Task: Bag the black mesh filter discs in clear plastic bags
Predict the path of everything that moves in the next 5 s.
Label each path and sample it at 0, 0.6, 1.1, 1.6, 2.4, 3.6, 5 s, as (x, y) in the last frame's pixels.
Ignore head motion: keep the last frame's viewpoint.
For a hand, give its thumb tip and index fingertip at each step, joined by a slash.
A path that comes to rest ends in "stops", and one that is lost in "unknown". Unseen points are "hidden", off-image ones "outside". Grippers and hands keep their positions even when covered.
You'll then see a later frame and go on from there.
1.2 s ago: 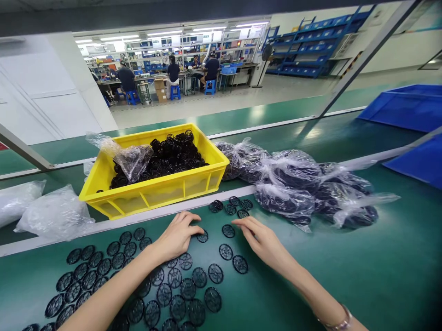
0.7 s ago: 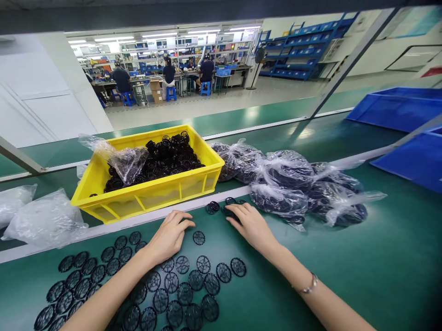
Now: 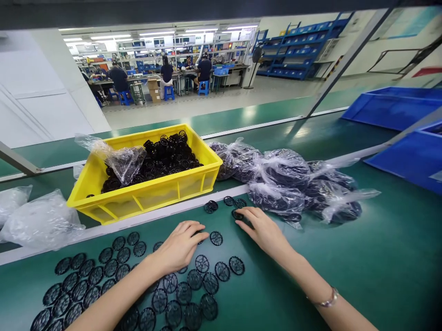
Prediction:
black mesh filter disc: (238, 214) (227, 241) stops
black mesh filter disc: (240, 203) (241, 204) (243, 221) (242, 243) stops
black mesh filter disc: (229, 200) (229, 200) (229, 200) (229, 200) (232, 200) (235, 213) (236, 212)
left hand: (195, 242)/(209, 237) (194, 239)/(206, 235) (193, 236)/(204, 233) (193, 234)/(202, 231) (191, 233)/(201, 230) (189, 235)/(198, 231) (214, 211)/(218, 207)
right hand: (238, 220)/(235, 215) (242, 208)/(240, 204) (245, 227)/(240, 219) (248, 220)/(240, 219) (234, 205)/(230, 194) (238, 219)/(236, 210) (238, 218)/(235, 209)

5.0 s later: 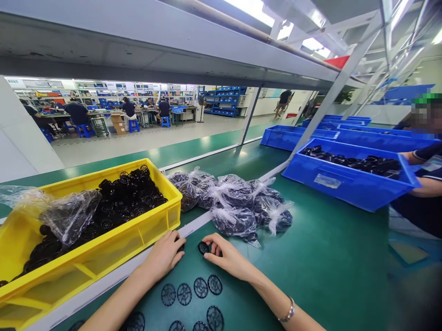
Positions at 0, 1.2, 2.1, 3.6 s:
black mesh filter disc: (204, 247) (198, 261) hidden hidden
small stack of black discs: (180, 246) outside (142, 323) (127, 312)
left hand: (182, 252)/(186, 246) (119, 322)/(134, 301) (138, 323)/(145, 303) (120, 300)/(131, 307)
right hand: (206, 255)/(202, 244) (201, 266)/(196, 254) (153, 327)/(147, 310) (131, 317)/(127, 307)

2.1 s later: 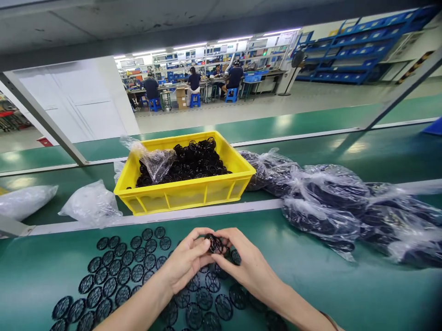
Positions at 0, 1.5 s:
small stack of black discs: (213, 244) (202, 234)
left hand: (212, 241)/(214, 234) (197, 223)/(202, 233)
right hand: (219, 251)/(215, 239) (203, 237)/(199, 231)

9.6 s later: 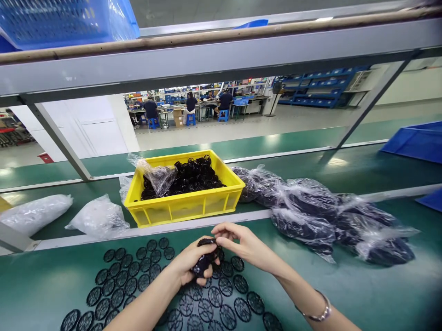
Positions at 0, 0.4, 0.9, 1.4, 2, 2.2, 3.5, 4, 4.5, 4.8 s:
handful of black mesh discs: (205, 257) (212, 245) (193, 236) (210, 244) (187, 238) (188, 238) (196, 238) (201, 246) (161, 247) (174, 245)
black mesh filter disc: hidden (221, 224) (228, 246) hidden hidden hidden hidden hidden hidden hidden
left hand: (218, 244)/(217, 243) (229, 232)/(227, 237) (202, 220)/(200, 228) (219, 226)/(221, 236) (193, 218)/(196, 223) (196, 218)/(197, 227) (204, 217)/(206, 229) (215, 237)/(213, 243) (171, 230)/(172, 238) (180, 221)/(186, 236)
right hand: (217, 236)/(213, 235) (222, 219)/(221, 225) (234, 250)/(228, 250) (228, 232)/(224, 230) (212, 231)/(215, 233) (211, 231)/(212, 236) (217, 233)/(220, 236) (203, 229)/(201, 231) (201, 238)/(201, 242) (197, 224)/(196, 226)

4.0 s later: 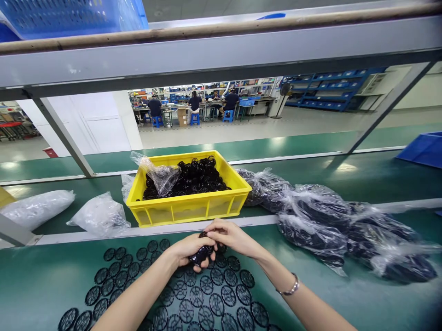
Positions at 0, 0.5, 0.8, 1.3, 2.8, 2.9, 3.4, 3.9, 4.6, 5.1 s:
handful of black mesh discs: (203, 250) (161, 249) (175, 248) (179, 254) (151, 251) (150, 249) (151, 246) (171, 243) (166, 239) (170, 239)
left hand: (218, 242)/(216, 248) (172, 232)/(174, 240) (182, 223)/(188, 239) (184, 224)/(193, 244) (155, 220)/(160, 226) (154, 220)/(159, 227) (153, 224)/(159, 229) (170, 223)/(176, 228) (164, 225)/(169, 227) (167, 225)/(172, 227)
right hand: (206, 233)/(204, 235) (204, 242)/(203, 246) (200, 228)/(198, 229) (186, 250)/(181, 240) (188, 241)/(190, 242) (189, 243)/(191, 244) (189, 235)/(177, 236) (179, 244)/(174, 240) (188, 234)/(192, 235) (193, 231)/(193, 237)

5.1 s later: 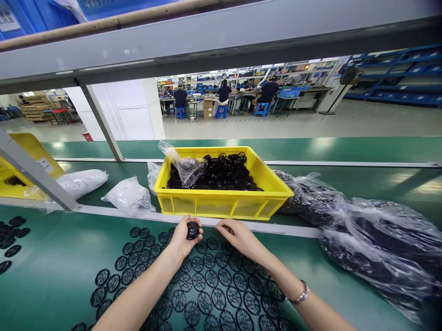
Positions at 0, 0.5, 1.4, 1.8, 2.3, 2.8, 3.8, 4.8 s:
handful of black mesh discs: (193, 230) (200, 231) (202, 226) (203, 224) (204, 225) hidden hidden hidden
black mesh filter disc: hidden hidden hidden (217, 222) (231, 224) hidden hidden hidden
black mesh filter disc: hidden hidden hidden hidden hidden (228, 226) (252, 237) hidden
right hand: (218, 227)/(217, 232) (207, 241)/(205, 240) (205, 233)/(199, 231) (218, 218)/(215, 217) (220, 224)/(220, 226) (230, 223)/(227, 223) (248, 229)/(250, 233) (264, 237)/(257, 246)

